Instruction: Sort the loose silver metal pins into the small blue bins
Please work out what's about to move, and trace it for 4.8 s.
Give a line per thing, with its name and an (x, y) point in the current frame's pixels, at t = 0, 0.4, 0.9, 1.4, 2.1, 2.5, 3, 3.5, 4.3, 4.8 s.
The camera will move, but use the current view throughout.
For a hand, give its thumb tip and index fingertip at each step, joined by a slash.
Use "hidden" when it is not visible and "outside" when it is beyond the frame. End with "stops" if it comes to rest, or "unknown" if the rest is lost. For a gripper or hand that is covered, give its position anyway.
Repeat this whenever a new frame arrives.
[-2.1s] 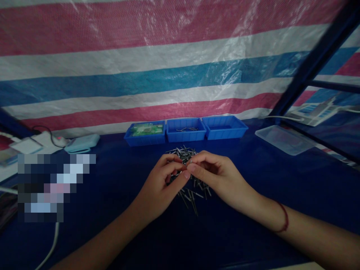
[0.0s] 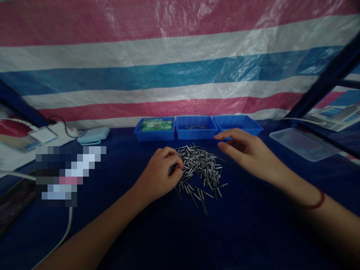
left hand: (178, 167)/(183, 170) (187, 175)/(192, 174) (199, 177)/(201, 173) (200, 176)/(200, 175) (198, 173)/(199, 166) (196, 168)/(202, 169) (196, 169)/(200, 169) (194, 170)/(201, 164) (179, 159)/(184, 154) (179, 173)/(185, 175)
right hand: (218, 143)/(213, 139) (218, 171)/(202, 171) (210, 178)/(203, 177) (209, 177)/(205, 176) (207, 165)/(203, 168) (205, 166)/(200, 164) (206, 168)/(200, 164) (203, 169)/(197, 170) (206, 119)/(205, 122) (213, 152)/(210, 157)

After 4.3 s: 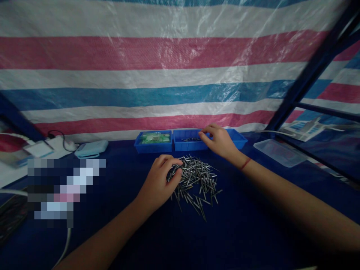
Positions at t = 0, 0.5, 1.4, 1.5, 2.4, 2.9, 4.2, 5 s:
silver metal pin: hidden hidden hidden hidden hidden (190, 178) (198, 171) hidden
left hand: (179, 169)/(183, 164) (179, 182)/(184, 184) (184, 181)/(184, 183) (184, 182)/(185, 183) (185, 176)/(184, 176) (184, 178)/(187, 177) (189, 172)/(193, 171) (190, 177)/(195, 174)
right hand: (200, 133)/(200, 135) (208, 161)/(206, 166) (204, 173)/(203, 180) (204, 174)/(203, 180) (201, 181)/(197, 184) (194, 189)/(194, 191) (200, 175)/(198, 171) (201, 130)/(199, 127)

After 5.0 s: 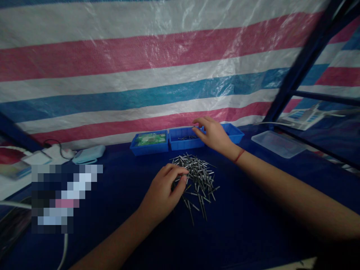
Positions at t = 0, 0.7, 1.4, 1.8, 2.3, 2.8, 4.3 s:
left hand: (185, 178)/(190, 174) (201, 189)/(204, 188) (197, 189)/(200, 189) (196, 185)/(201, 183) (198, 183)/(199, 183) (192, 180)/(194, 180) (200, 171)/(202, 170)
right hand: (194, 129)/(193, 125) (205, 161)/(201, 159) (204, 164)/(200, 163) (204, 167)/(198, 164) stops

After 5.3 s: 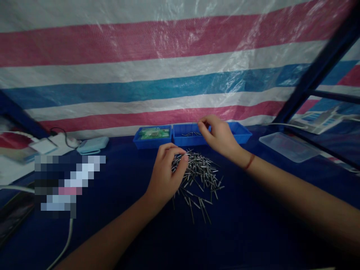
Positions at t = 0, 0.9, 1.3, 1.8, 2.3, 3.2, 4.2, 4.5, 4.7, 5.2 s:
left hand: (185, 157)/(187, 154) (171, 164)/(177, 167) (179, 175)/(184, 177) (179, 169)/(185, 173) (180, 173)/(182, 173) (193, 164)/(197, 165) (197, 167)/(199, 164) (199, 168)/(201, 165) (198, 167)/(198, 161) (177, 158)/(178, 154)
right hand: (199, 124)/(197, 128) (206, 158)/(203, 160) (205, 162)/(202, 164) (205, 163)/(202, 166) (204, 164)/(200, 167) (201, 167)/(199, 166) (206, 167)/(202, 164) (205, 168)/(199, 168) (205, 164)/(200, 168) (199, 129)/(196, 128)

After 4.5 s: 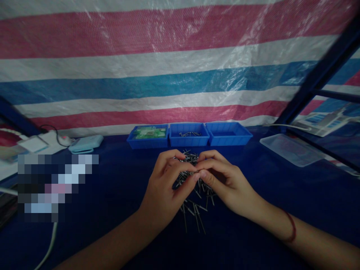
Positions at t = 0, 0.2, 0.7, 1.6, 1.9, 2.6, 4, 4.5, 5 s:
left hand: (193, 173)/(195, 170) (193, 172)/(192, 165) (171, 160)/(174, 155) (186, 164)/(185, 151) (183, 164)/(187, 154) (182, 174)/(182, 172) (186, 171)/(185, 172) (186, 172)/(186, 172) (186, 167)/(189, 169)
right hand: (200, 173)/(193, 173) (200, 168)/(195, 172) (196, 129)/(193, 128) (186, 175)/(180, 159) (196, 166)/(189, 161) (200, 164)/(196, 164) (200, 168)/(191, 166) (199, 168)/(191, 166) (195, 167)/(192, 167)

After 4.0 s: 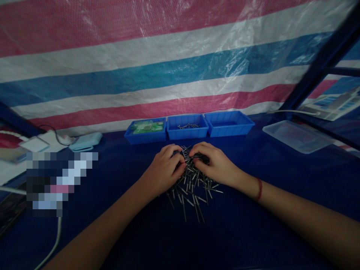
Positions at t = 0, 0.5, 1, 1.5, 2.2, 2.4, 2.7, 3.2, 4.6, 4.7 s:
left hand: (185, 164)/(184, 165) (185, 165)/(185, 165) (184, 160)/(187, 161) (189, 165)/(194, 161) (184, 161)/(186, 156) (185, 162)/(185, 161) (185, 162)/(186, 159) (165, 148)/(172, 148) (171, 153)/(176, 152) (174, 156)/(178, 154)
right hand: (198, 160)/(190, 158) (197, 161)/(189, 159) (192, 160)/(190, 160) (193, 159)/(190, 158) (192, 162)/(186, 159) (193, 165)/(185, 168) (196, 158)/(190, 158) (177, 119)/(176, 116) (203, 169)/(195, 172) (202, 172)/(196, 174)

